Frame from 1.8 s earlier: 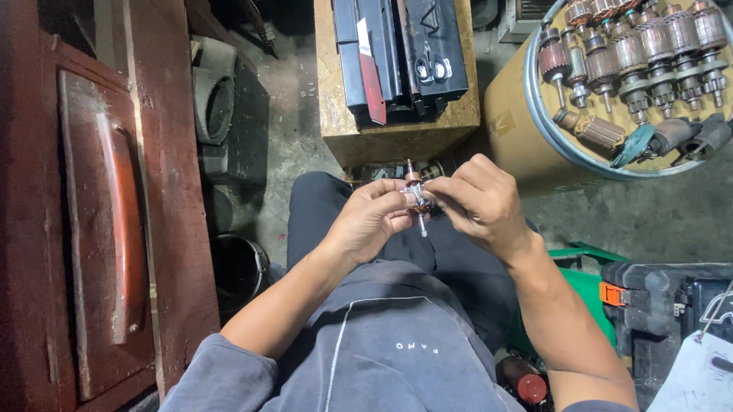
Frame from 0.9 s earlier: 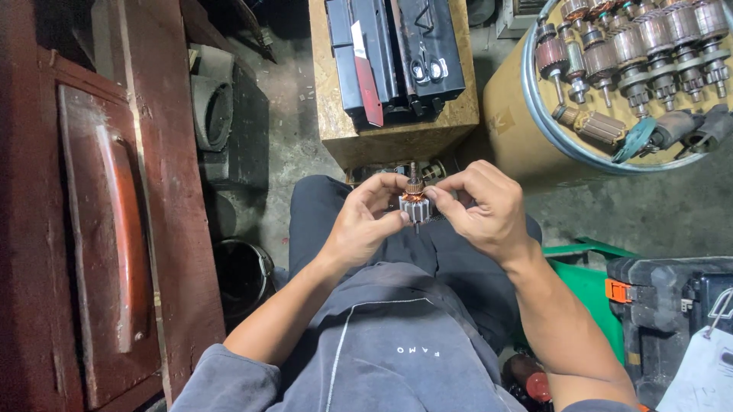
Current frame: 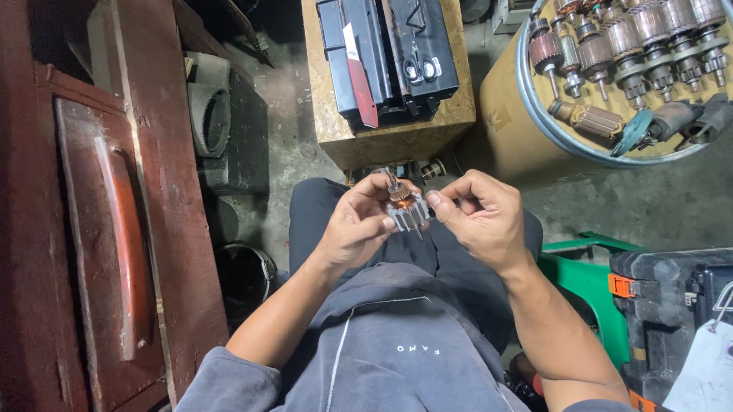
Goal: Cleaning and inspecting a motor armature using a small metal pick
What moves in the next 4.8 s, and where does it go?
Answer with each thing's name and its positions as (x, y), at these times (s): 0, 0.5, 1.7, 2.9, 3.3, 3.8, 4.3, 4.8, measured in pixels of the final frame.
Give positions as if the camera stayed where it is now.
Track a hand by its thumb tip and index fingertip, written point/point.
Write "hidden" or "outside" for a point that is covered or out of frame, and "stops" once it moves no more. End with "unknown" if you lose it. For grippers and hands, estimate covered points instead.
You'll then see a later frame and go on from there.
small motor armature with copper windings: (407, 211) (395, 197) (403, 194) (411, 206) (412, 207) (411, 212) (406, 212) (396, 190)
left hand: (398, 227)/(401, 189) (381, 209)/(399, 174) (407, 194)/(401, 184) (414, 220)/(408, 190) (409, 218)/(408, 190) (403, 225)/(404, 193) (398, 224)/(402, 190) (382, 201)/(402, 172)
right hand: (433, 195)/(442, 203) (432, 210)/(426, 209) (423, 203)/(418, 207) (430, 183)/(439, 190) (430, 184)/(444, 193) (432, 191)/(446, 198) (433, 194)/(445, 203) (431, 206)/(424, 201)

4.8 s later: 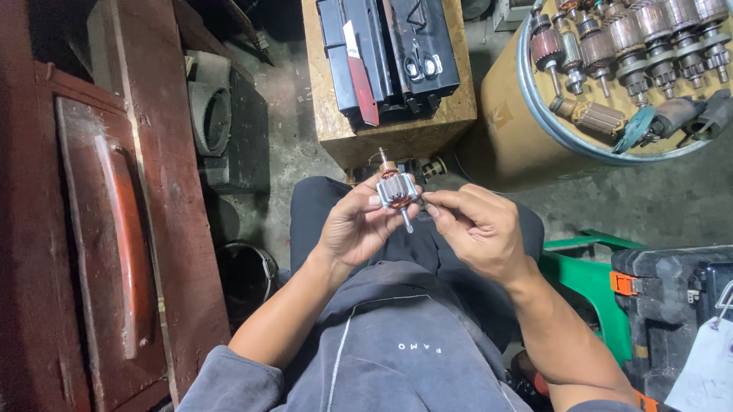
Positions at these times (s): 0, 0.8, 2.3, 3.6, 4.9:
small motor armature with copper windings: (396, 190) (402, 192) (411, 210) (396, 189) (408, 203)
left hand: (382, 201)/(402, 171) (397, 193)/(398, 184) (404, 223)/(402, 190) (383, 201)/(401, 173) (411, 207)/(404, 191)
right hand: (431, 205)/(424, 201) (429, 204)/(417, 207) (430, 187)/(442, 193) (427, 214)/(420, 210) (422, 186)/(429, 189)

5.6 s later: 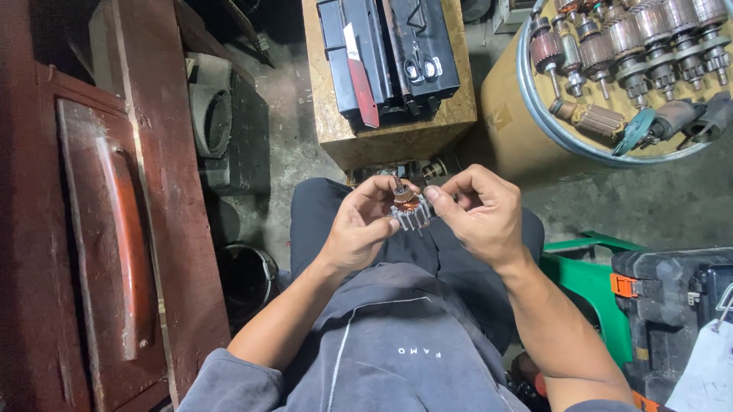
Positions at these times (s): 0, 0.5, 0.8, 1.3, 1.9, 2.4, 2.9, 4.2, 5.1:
small motor armature with copper windings: (410, 211) (405, 212) (396, 200) (396, 188) (403, 193) (407, 200) (409, 207) (406, 218) (392, 192)
left hand: (404, 224)/(403, 191) (398, 230)/(401, 192) (384, 213)/(399, 180) (381, 201)/(402, 174) (400, 194)/(402, 186) (409, 202)/(402, 192) (415, 213)/(406, 187) (400, 234)/(400, 194) (377, 202)/(394, 172)
right hand: (430, 189)/(444, 196) (431, 195)/(439, 202) (427, 205)/(428, 205) (429, 211)/(423, 209) (425, 205)/(417, 207) (424, 188)/(428, 188) (419, 191)/(424, 194) (432, 202)/(437, 203) (428, 213)/(421, 208)

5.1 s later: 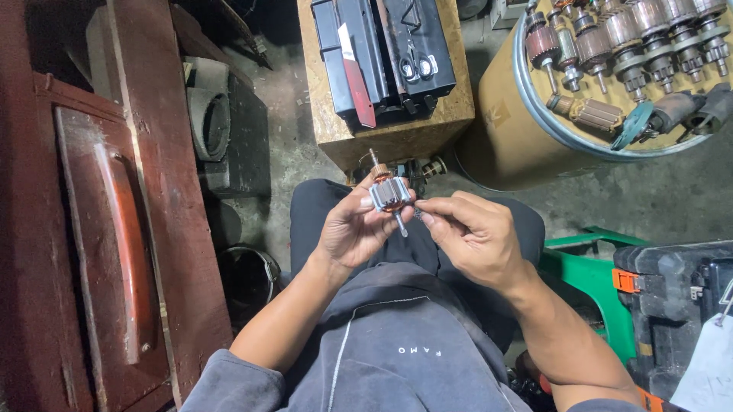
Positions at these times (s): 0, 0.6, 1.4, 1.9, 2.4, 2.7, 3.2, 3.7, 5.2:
small motor armature with copper windings: (389, 192) (397, 189) (401, 199) (408, 207) (406, 217) (405, 216) (396, 194) (396, 186) (394, 177)
left hand: (374, 203)/(391, 172) (386, 194)/(393, 178) (407, 200)/(395, 187) (413, 223)/(400, 188) (400, 232)/(397, 195) (397, 231)/(396, 193) (381, 204)/(402, 170) (385, 195)/(397, 163) (387, 181)/(383, 162)
right hand: (424, 213)/(417, 208) (420, 212)/(413, 209) (422, 192)/(420, 193) (423, 189)/(426, 191) (431, 197)/(436, 196) (432, 200)/(436, 198) (427, 205)/(424, 202) (424, 207)/(418, 207) (409, 211)/(418, 186)

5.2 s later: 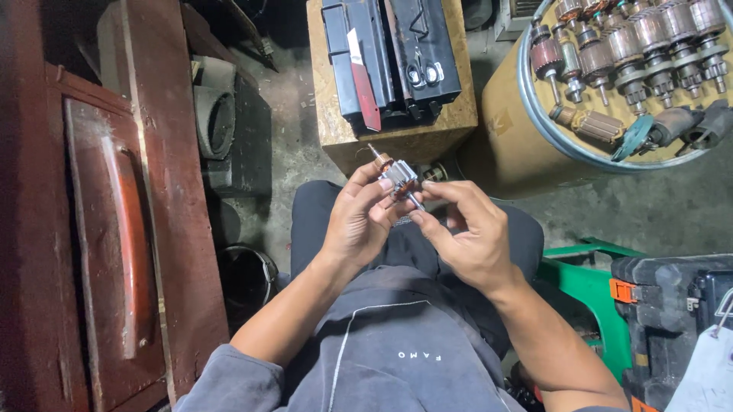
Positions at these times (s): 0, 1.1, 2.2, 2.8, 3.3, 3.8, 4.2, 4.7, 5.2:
small motor armature with copper windings: (399, 177) (400, 197) (411, 205) (414, 205) (411, 212) (403, 210) (395, 194) (398, 185) (402, 196)
left hand: (392, 181)/(388, 162) (402, 192)/(397, 182) (417, 218)/(410, 183) (408, 221)/(412, 184) (403, 226)/(410, 190) (391, 221)/(406, 180) (379, 205)/(401, 167) (381, 196)/(394, 167) (403, 193)/(395, 181)
right hand: (414, 212)/(424, 187) (424, 197)/(415, 198) (428, 189)/(428, 191) (436, 188)/(439, 190) (435, 192)/(438, 193) (431, 201)/(433, 199) (428, 213)/(422, 209) (427, 214)/(421, 211) (427, 201)/(421, 199)

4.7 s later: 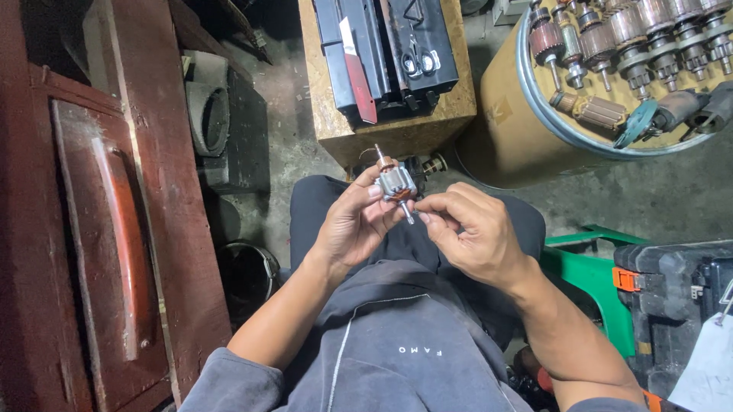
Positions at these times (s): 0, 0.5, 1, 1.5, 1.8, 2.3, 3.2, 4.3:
small motor armature with copper windings: (395, 183) (399, 195) (403, 199) (406, 204) (407, 206) (408, 209) (406, 213) (396, 192)
left hand: (378, 194)/(391, 165) (400, 192)/(392, 179) (408, 204)/(399, 181) (413, 217)/(404, 182) (412, 221)/(407, 184) (404, 223)/(404, 186) (400, 230)/(408, 194) (382, 202)/(405, 168)
right hand: (424, 212)/(418, 209) (424, 200)/(418, 197) (419, 185)/(422, 185) (426, 182)/(431, 185) (425, 181)/(430, 183) (428, 189)/(439, 194) (429, 193)/(440, 200) (428, 210)/(424, 204)

